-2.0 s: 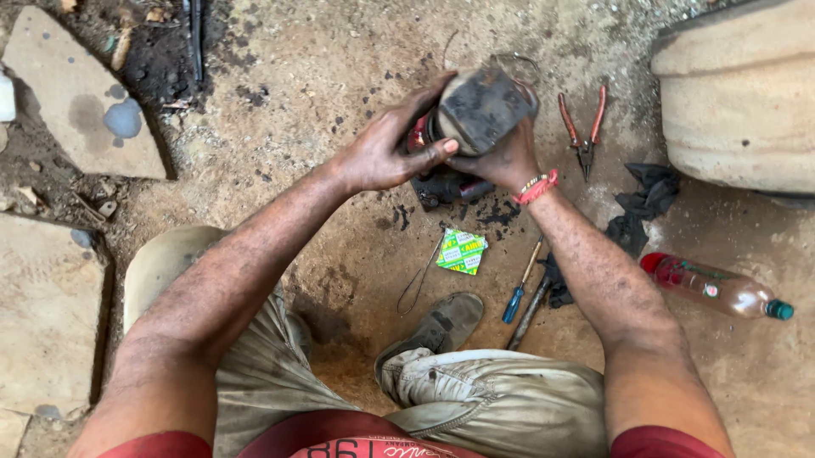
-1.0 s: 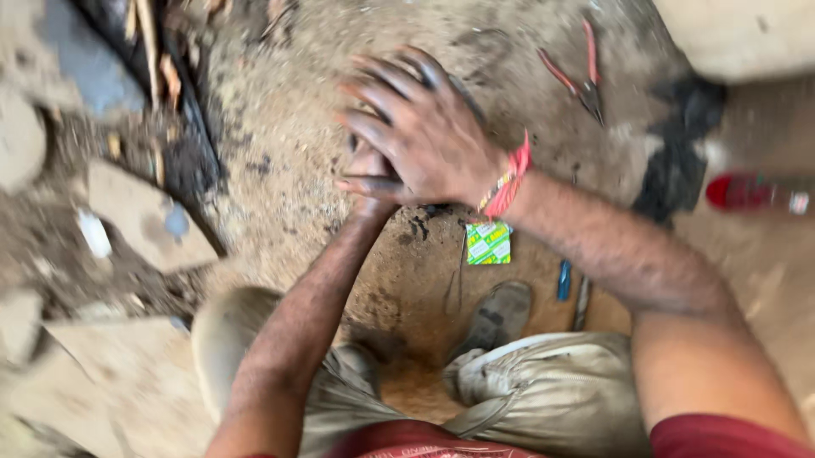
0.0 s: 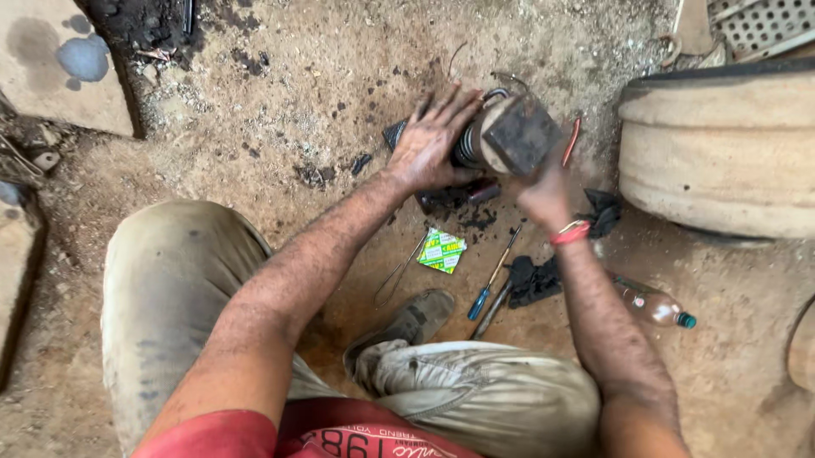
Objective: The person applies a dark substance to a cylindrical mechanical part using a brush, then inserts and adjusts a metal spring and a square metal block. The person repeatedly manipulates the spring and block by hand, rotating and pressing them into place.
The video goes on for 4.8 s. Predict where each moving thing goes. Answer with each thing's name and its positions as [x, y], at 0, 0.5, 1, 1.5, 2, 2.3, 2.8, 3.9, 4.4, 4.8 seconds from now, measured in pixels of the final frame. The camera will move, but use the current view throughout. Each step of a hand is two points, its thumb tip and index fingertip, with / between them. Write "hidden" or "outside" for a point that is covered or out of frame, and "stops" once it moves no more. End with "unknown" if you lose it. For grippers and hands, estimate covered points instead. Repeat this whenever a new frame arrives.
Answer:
threaded jack ram with square metal head: [512, 135] [513, 136] [505, 137] [503, 140] [517, 138] [508, 138] [527, 140] [497, 143] [508, 143] [506, 145]
left hand: [479, 186]/[479, 95] [487, 183]/[475, 104] [476, 182]/[476, 106] [448, 203]/[454, 118] [597, 127]/[580, 90] [575, 136]/[547, 115] [598, 132]/[552, 134] [433, 105]/[431, 93] [446, 107]/[451, 96] [444, 109]/[451, 104]
right hand: [506, 172]/[547, 123] [576, 115]/[576, 80] [518, 163]/[538, 119] [455, 175]/[475, 140] [447, 156]/[491, 115] [442, 170]/[485, 118] [457, 184]/[480, 132] [459, 180]/[487, 133] [455, 174]/[503, 106] [456, 177]/[505, 101]

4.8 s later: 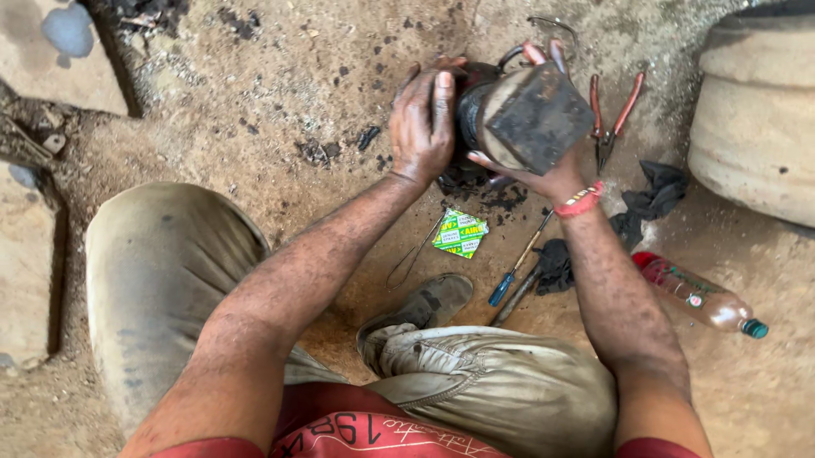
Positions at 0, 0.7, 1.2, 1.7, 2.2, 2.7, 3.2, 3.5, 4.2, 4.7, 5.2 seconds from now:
threaded jack ram with square metal head: [528, 120] [519, 117] [523, 116] [534, 114] [535, 107] [518, 108] [476, 112] [457, 109] [466, 114] [494, 116] [511, 116]
left hand: [446, 77]/[460, 68] [440, 76]/[455, 74] [442, 77]/[459, 76] [444, 76]/[460, 71] [452, 74]/[456, 62] [435, 72]/[451, 66] [413, 77]/[439, 72] [402, 76]/[426, 72] [405, 80]/[428, 72] [426, 77]/[448, 78] [433, 77]/[452, 78]
right hand: [467, 158]/[530, 61] [469, 164]/[526, 63] [468, 167]/[524, 60] [463, 149]/[523, 59] [467, 144]/[505, 68] [452, 138]/[481, 91] [441, 165]/[498, 61] [441, 175]/[475, 72] [461, 167]/[483, 55] [462, 156]/[505, 50] [467, 161]/[507, 60]

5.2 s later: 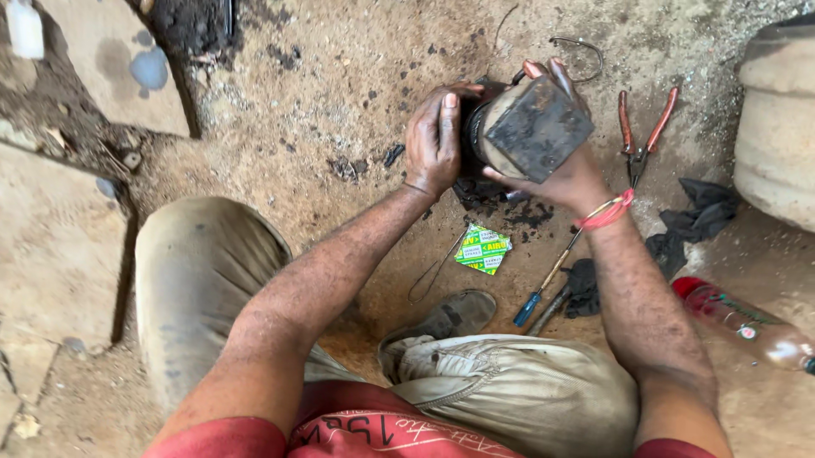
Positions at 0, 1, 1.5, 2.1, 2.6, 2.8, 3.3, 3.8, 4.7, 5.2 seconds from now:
threaded jack ram with square metal head: [530, 131] [538, 126] [552, 130] [555, 129] [501, 121] [478, 105] [462, 95] [460, 97] [453, 113] [491, 116]
left hand: [451, 95]/[472, 96] [467, 101]/[466, 77] [449, 134]/[455, 83] [460, 141]/[467, 94] [481, 186]/[474, 85] [482, 174]/[459, 93] [477, 71]/[480, 86] [474, 164]/[435, 80] [465, 182]/[453, 86] [451, 173]/[490, 92]
right hand: [487, 175]/[525, 78] [497, 175]/[538, 77] [476, 163]/[510, 133] [472, 163]/[514, 130] [527, 183]/[555, 164] [495, 198]/[510, 188] [514, 210]/[520, 205] [572, 231]/[583, 231] [568, 86]/[553, 68] [493, 183]/[552, 95]

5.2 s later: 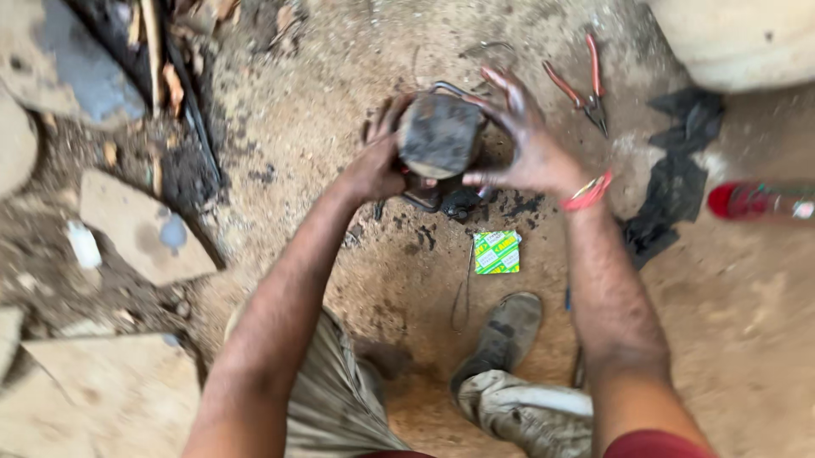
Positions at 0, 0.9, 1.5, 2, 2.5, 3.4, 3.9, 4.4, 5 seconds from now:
threaded jack ram with square metal head: [439, 134] [483, 117] [494, 110] [497, 100] [445, 131] [469, 124] [475, 126] [483, 115] [496, 107]
left hand: [432, 195]/[429, 116] [416, 202]/[391, 130] [425, 192]/[405, 152] [431, 181]/[412, 141] [407, 205]/[393, 148] [412, 203]/[395, 142] [419, 199]/[404, 147] [422, 192]/[402, 138] [423, 189]/[400, 134]
right hand: [466, 185]/[471, 91] [437, 168]/[478, 122] [447, 161]/[478, 129] [450, 161]/[465, 120] [405, 163]/[483, 117] [422, 173]/[490, 119] [425, 163]/[490, 125] [433, 147]/[499, 113] [445, 154]/[492, 110]

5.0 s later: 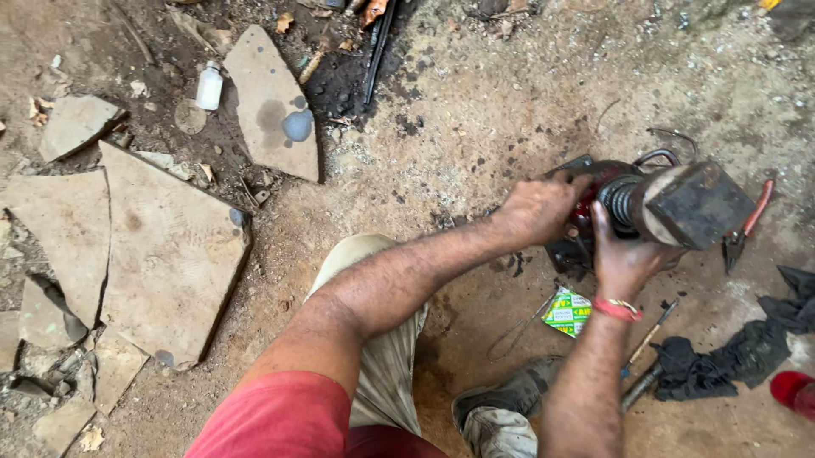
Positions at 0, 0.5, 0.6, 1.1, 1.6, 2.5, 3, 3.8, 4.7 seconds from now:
bent wire spring clip: [675, 139] [675, 139] [675, 139] [675, 139] [675, 139] [675, 139] [675, 139] [671, 167] [620, 302]
left hand: [574, 233]/[584, 175] [563, 233]/[587, 184] [564, 234]/[588, 181] [575, 239]/[596, 173] [576, 241]/[599, 172] [555, 238]/[582, 180] [544, 234]/[552, 192] [540, 235]/[555, 189] [601, 276]/[603, 300]
right hand: [597, 211]/[678, 205] [601, 211]/[660, 198] [601, 218]/[646, 202] [598, 221]/[663, 202] [607, 224]/[651, 205] [583, 215]/[647, 207] [693, 181]/[710, 165] [671, 182]/[665, 169] [645, 327]/[669, 310]

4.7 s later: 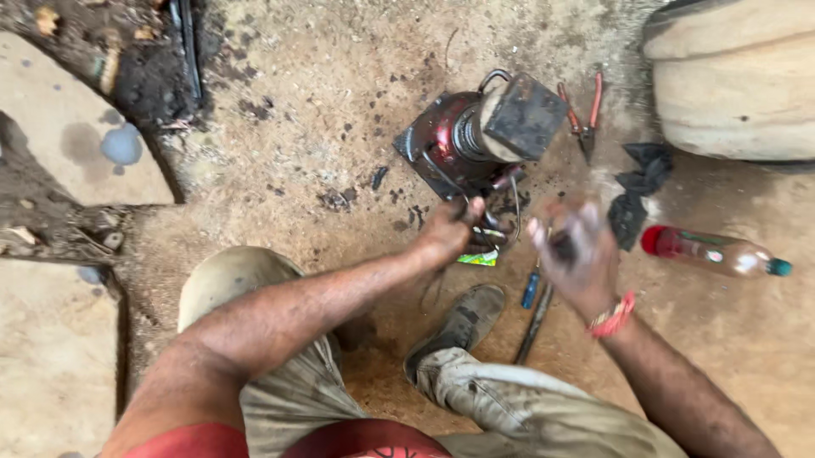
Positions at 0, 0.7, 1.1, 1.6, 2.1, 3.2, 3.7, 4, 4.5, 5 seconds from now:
bent wire spring clip: [504, 219] hidden hidden [464, 185] [482, 169] [476, 193] [505, 177] [494, 177] [442, 179] [452, 170]
left hand: [481, 201]/[491, 222] [438, 257]/[438, 268] [445, 247]/[445, 251] [451, 184]/[452, 182] [472, 176]/[476, 177] [467, 190]/[468, 195] [496, 169]/[488, 172] [476, 164]/[464, 175] [440, 161]/[431, 174] [435, 162]/[433, 172]
right hand: [522, 235]/[536, 212] [452, 266]/[460, 260] [475, 249]/[471, 246] [487, 173]/[499, 151] [509, 149]/[512, 133] [508, 185]/[514, 158] [521, 156]/[528, 137] [502, 158]/[511, 145] [472, 170]/[478, 157] [484, 154]/[489, 130]

